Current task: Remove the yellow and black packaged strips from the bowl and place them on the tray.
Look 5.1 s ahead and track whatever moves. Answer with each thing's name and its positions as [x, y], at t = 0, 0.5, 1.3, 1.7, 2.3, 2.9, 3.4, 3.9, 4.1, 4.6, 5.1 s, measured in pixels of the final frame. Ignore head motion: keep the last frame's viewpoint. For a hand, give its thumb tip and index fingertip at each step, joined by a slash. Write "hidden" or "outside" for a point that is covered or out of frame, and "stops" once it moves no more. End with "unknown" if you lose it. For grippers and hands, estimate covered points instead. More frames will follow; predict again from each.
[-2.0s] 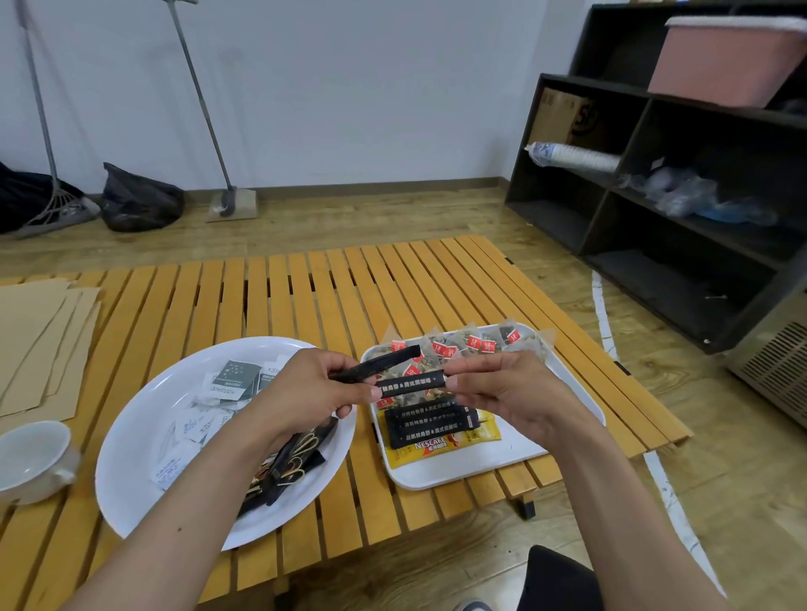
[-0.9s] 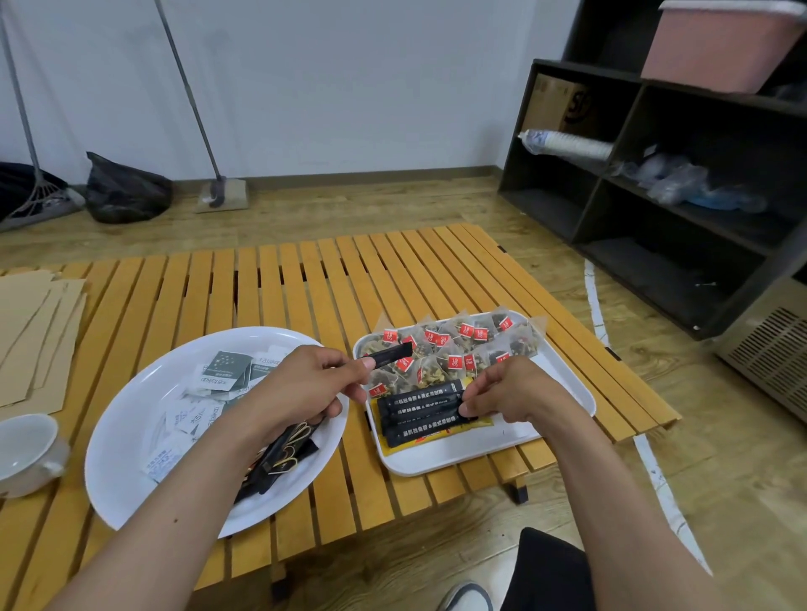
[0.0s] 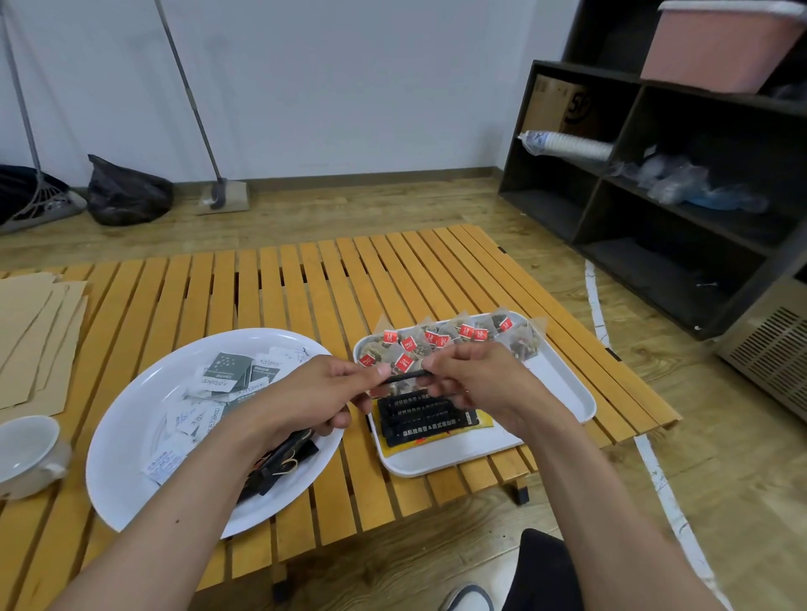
black coffee stick packet: [401, 377] [404, 375] [406, 367] [421, 375] [412, 394] [412, 394] [412, 394] hidden hidden hidden hidden
black coffee stick packet: hidden hidden hidden hidden [307, 436] [338, 400] [387, 365] [428, 391] [427, 398] [419, 403] [419, 403]
black coffee stick packet: hidden hidden hidden hidden [317, 436] [342, 397] [375, 375] [362, 350] [368, 349] [383, 362] [400, 370]
left hand: [389, 365]/[385, 399] [366, 374]/[369, 388] [388, 377]/[384, 370] [375, 372]/[378, 368] [337, 310]/[355, 341] [297, 287]/[322, 313] [361, 362]/[364, 350] [333, 370]/[342, 343] [339, 371]/[352, 347] [350, 377]/[365, 354] [371, 367]/[373, 355]
right hand: [427, 364]/[425, 371] [446, 368]/[446, 359] [430, 354]/[428, 349] [466, 372]/[466, 363] [453, 374]/[469, 367] [344, 418]/[368, 406] [425, 372]/[422, 360] [471, 380]/[470, 385] [467, 386]/[469, 392] [459, 374]/[468, 371] [445, 364]/[442, 368]

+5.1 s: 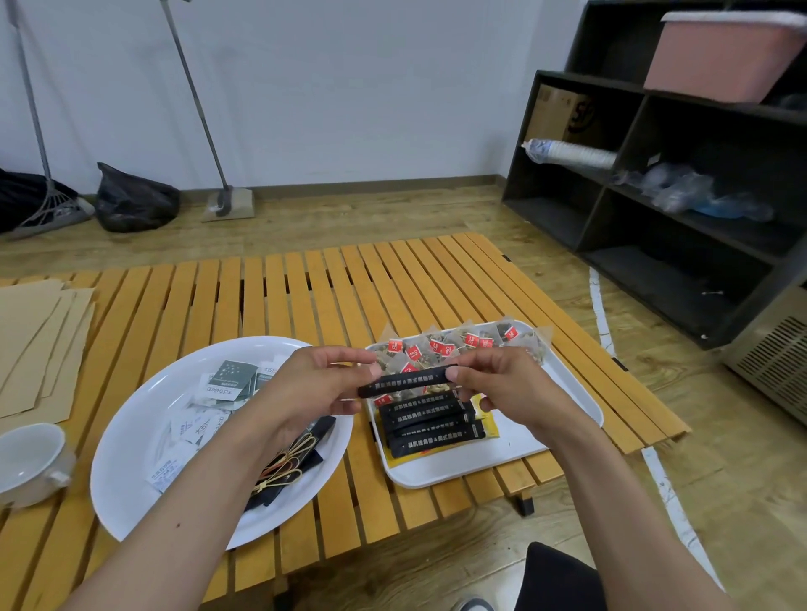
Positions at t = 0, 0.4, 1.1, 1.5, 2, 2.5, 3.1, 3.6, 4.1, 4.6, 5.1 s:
black coffee stick packet: [406, 380] [423, 387] [418, 401] stops
black coffee stick packet: hidden hidden hidden hidden hidden hidden [245, 484] [245, 499] [276, 431] [329, 386] [390, 369]
black coffee stick packet: hidden hidden hidden hidden hidden hidden [237, 502] [246, 507] [285, 419] [330, 376] [383, 351]
black coffee stick packet: hidden hidden hidden hidden hidden hidden [234, 509] [249, 488] [296, 409] [329, 368] [386, 342]
bunch of bamboo picks: [284, 465] [284, 465] [284, 465] [284, 465] [228, 483] [220, 484] [233, 455] [239, 446] [246, 481] stops
left hand: [376, 376]/[378, 364] [379, 392]/[375, 377] [353, 372]/[352, 370] [268, 435]/[255, 411] [280, 479]/[274, 455] [267, 455]/[255, 439] [229, 494]/[258, 441] [236, 478]/[271, 436] [274, 372]/[271, 412] [323, 370]/[327, 370] [375, 361]/[366, 358]
right hand: [450, 374]/[447, 378] [468, 381]/[466, 381] [453, 365]/[461, 368] [331, 437]/[318, 419] [292, 457]/[311, 433] [278, 475]/[285, 445] [279, 485]/[269, 452] [279, 480]/[258, 465] [316, 418]/[309, 415] [358, 355]/[349, 368] [425, 362]/[434, 338]

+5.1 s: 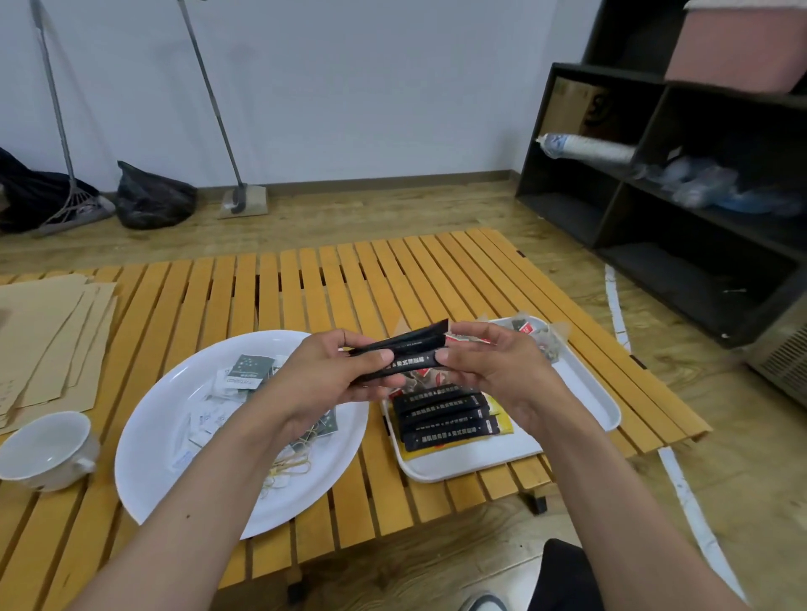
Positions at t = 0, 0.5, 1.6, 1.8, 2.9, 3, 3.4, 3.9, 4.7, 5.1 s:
black coffee stick packet: [406, 363] [458, 407] [440, 410] [440, 410] [440, 410] [440, 410] [440, 410] [440, 410] hidden hidden
black coffee stick packet: [398, 345] [392, 352] [409, 373] [411, 376] [443, 392] [445, 397] [458, 382] [441, 381] [447, 412] [447, 412]
black coffee stick packet: [401, 336] [394, 346] [409, 365] [411, 366] [405, 370] [411, 355] [400, 332] [421, 370] [422, 366] [434, 370]
left hand: [390, 355]/[381, 351] [385, 357]/[377, 356] [404, 375]/[399, 371] [409, 384]/[398, 374] [397, 391]/[387, 376] [402, 376]/[392, 363] [398, 347]/[394, 351] [406, 391]/[395, 381] [410, 382]/[398, 384] [409, 376]/[403, 367]
right hand: [440, 356]/[449, 333] [503, 401]/[509, 383] [447, 369]/[455, 374] [451, 366]/[452, 380] [485, 391]/[482, 387] [474, 398]/[474, 388] [456, 367]/[457, 336] [473, 356]/[469, 364] [492, 379]/[498, 382] [466, 375]/[469, 365]

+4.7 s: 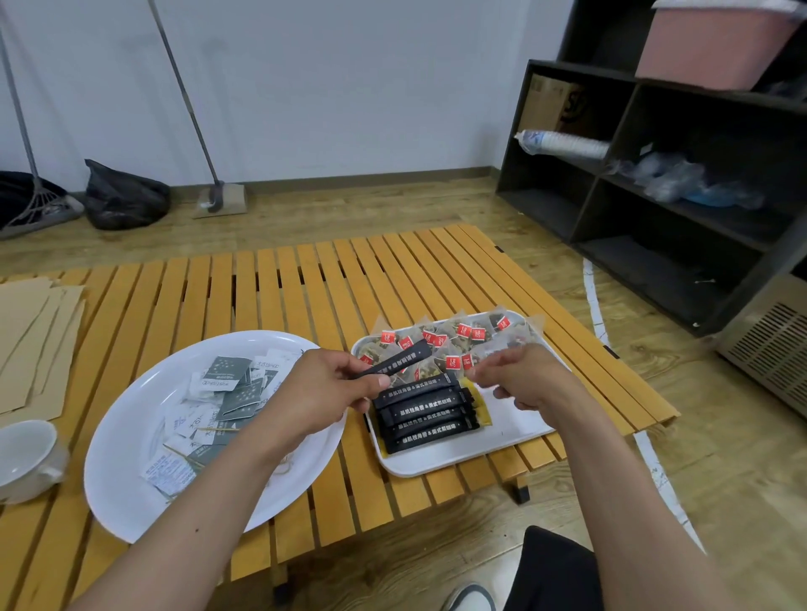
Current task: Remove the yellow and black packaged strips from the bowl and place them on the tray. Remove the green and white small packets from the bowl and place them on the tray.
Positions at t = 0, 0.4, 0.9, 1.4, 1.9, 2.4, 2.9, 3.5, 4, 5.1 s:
black coffee stick packet: [396, 362] [408, 366] [385, 399] [421, 383] [420, 389] [399, 392] stops
bunch of green and white packets: [235, 383] [235, 383] [235, 383] [235, 383] [235, 383] [235, 383] [235, 383] [198, 401] [142, 382] [154, 370]
left hand: [387, 378]/[376, 380] [386, 373]/[380, 363] [401, 379]/[401, 363] [392, 395]/[390, 377] [388, 397]/[390, 384] [286, 353]/[276, 356] [229, 380]/[227, 400] [248, 422]/[211, 370] [213, 398]/[197, 389] [215, 383]/[206, 361]
right hand: [469, 373]/[475, 376] [443, 369]/[445, 360] [419, 349]/[419, 342] [458, 368]/[462, 363] [458, 376]/[464, 372] [370, 354]/[375, 351] [258, 397]/[288, 393] [257, 437]/[262, 366] [269, 387]/[279, 361] [263, 359]/[274, 360]

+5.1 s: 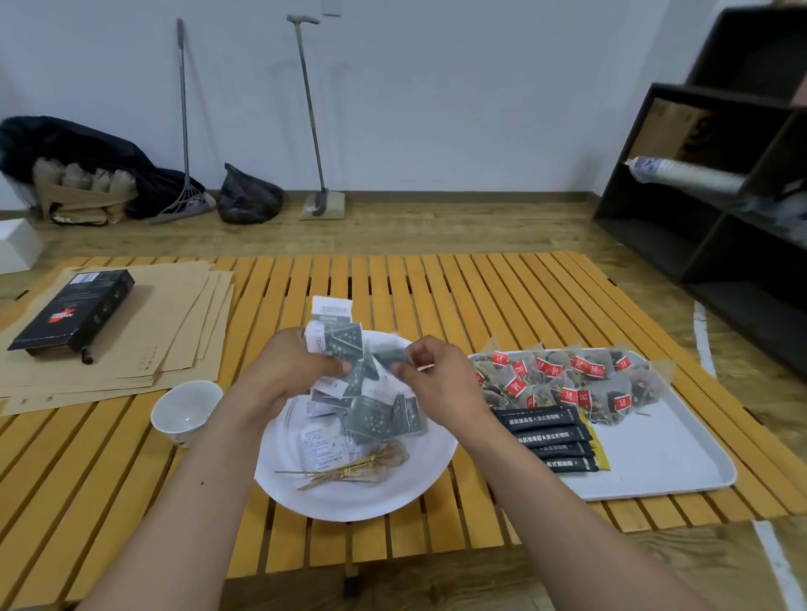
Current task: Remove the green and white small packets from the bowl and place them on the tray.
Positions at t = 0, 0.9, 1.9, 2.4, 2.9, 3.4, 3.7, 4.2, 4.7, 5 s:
bunch of green and white packets: [343, 359] [488, 340] [618, 381] [611, 376] [609, 378] [610, 380] [614, 381] [621, 386] [631, 396] [620, 390]
small green and white packet: [385, 379] [531, 353] [646, 446] [686, 443] stops
small green and white packet: hidden hidden [595, 389] [608, 390] [669, 389] [649, 435] [642, 446] [642, 442] [671, 441] [671, 441]
small green and white packet: hidden hidden hidden [569, 356] [577, 360] [582, 364] [585, 365] [589, 369] [615, 391] [670, 412]
left hand: [350, 376]/[344, 355] [485, 355]/[482, 336] [583, 371]/[572, 374] [581, 394]/[571, 364] [576, 370]/[562, 357] [580, 372]/[566, 357] [584, 373]/[571, 358] [590, 380]/[575, 363] [604, 389]/[585, 366] [589, 375]/[568, 360]
right hand: [392, 361]/[401, 364] [512, 352]/[507, 355] [621, 437]/[643, 445] [634, 371]/[626, 388] [653, 388]/[650, 377] [659, 432]/[666, 436] [631, 439]/[661, 449] [630, 425]/[648, 440] [614, 386]/[618, 388] [680, 405]/[688, 414]

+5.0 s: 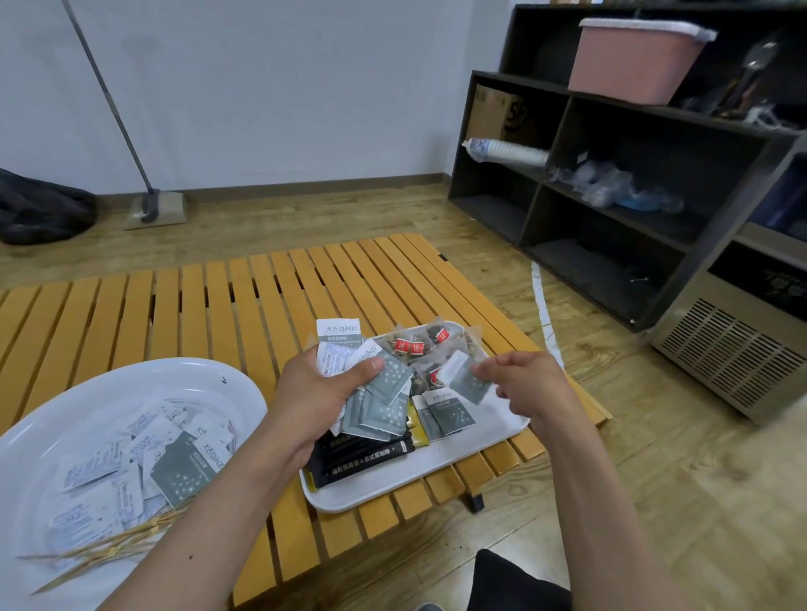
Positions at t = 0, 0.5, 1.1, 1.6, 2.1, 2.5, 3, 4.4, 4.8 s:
small green and white packet: [465, 377] [460, 407] [452, 409] stops
small green and white packet: [382, 372] [387, 374] [402, 382] [470, 401] [467, 400] stops
small green and white packet: hidden hidden hidden [393, 410] [392, 402] [422, 368] [480, 390] [472, 396] [472, 396]
small green and white packet: hidden hidden hidden hidden hidden [376, 402] [373, 386] [488, 387] [481, 390]
left hand: [382, 361]/[367, 349] [386, 364]/[372, 350] [401, 394]/[385, 364] [391, 385]/[369, 358] [387, 377]/[366, 354] [386, 370]/[364, 349] [374, 352]/[366, 345] [360, 366]/[365, 355] [380, 365]/[380, 350]
right hand: [474, 368]/[483, 374] [459, 399]/[473, 397] [409, 374]/[411, 372] [475, 387]/[484, 389] [463, 397]/[477, 395] [425, 379]/[440, 370] [486, 375]/[490, 369] [498, 369]/[501, 372] [478, 374]/[472, 374]

